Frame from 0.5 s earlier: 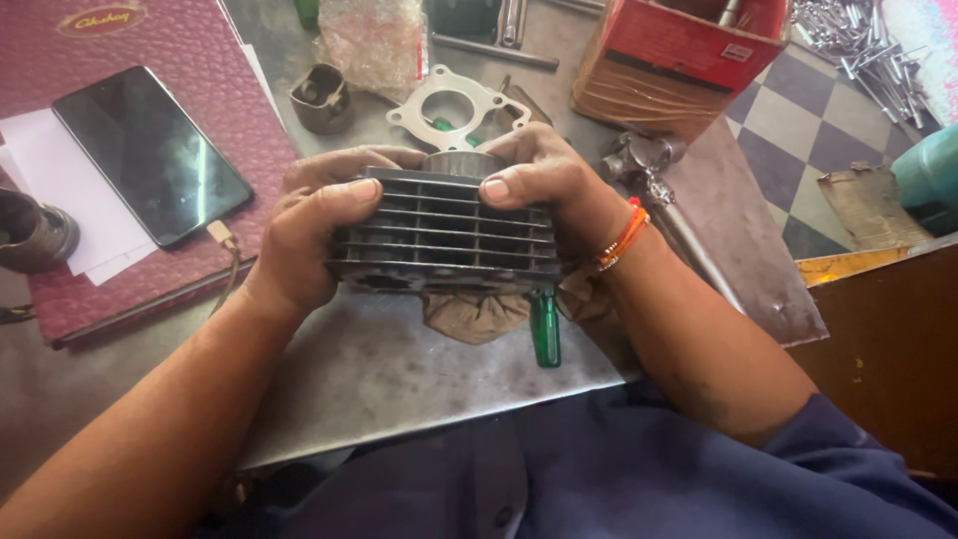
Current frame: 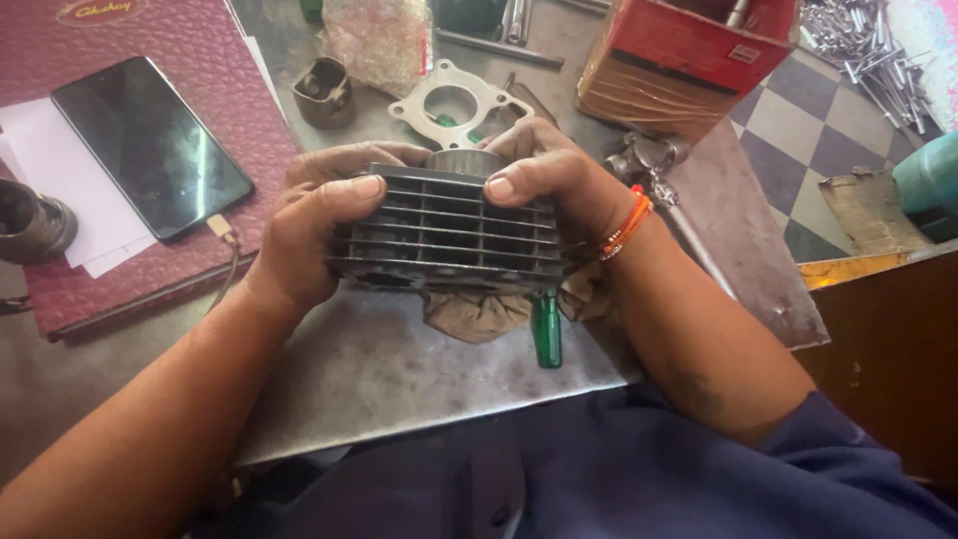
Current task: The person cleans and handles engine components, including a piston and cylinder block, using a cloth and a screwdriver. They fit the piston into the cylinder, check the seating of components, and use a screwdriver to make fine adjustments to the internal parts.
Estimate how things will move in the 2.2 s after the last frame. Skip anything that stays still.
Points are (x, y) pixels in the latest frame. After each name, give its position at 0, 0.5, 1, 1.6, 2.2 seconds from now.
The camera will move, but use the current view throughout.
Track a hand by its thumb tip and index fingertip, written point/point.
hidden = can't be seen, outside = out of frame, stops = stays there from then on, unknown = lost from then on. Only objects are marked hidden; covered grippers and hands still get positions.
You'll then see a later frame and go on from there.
left hand: (364, 186)/(423, 169) (361, 186)/(423, 166) (350, 183)/(418, 166) (351, 196)/(419, 177) (356, 176)/(388, 181)
right hand: (505, 188)/(473, 196) (508, 185)/(472, 184) (499, 169)/(486, 188) (508, 174)/(500, 170) (530, 190)/(479, 202)

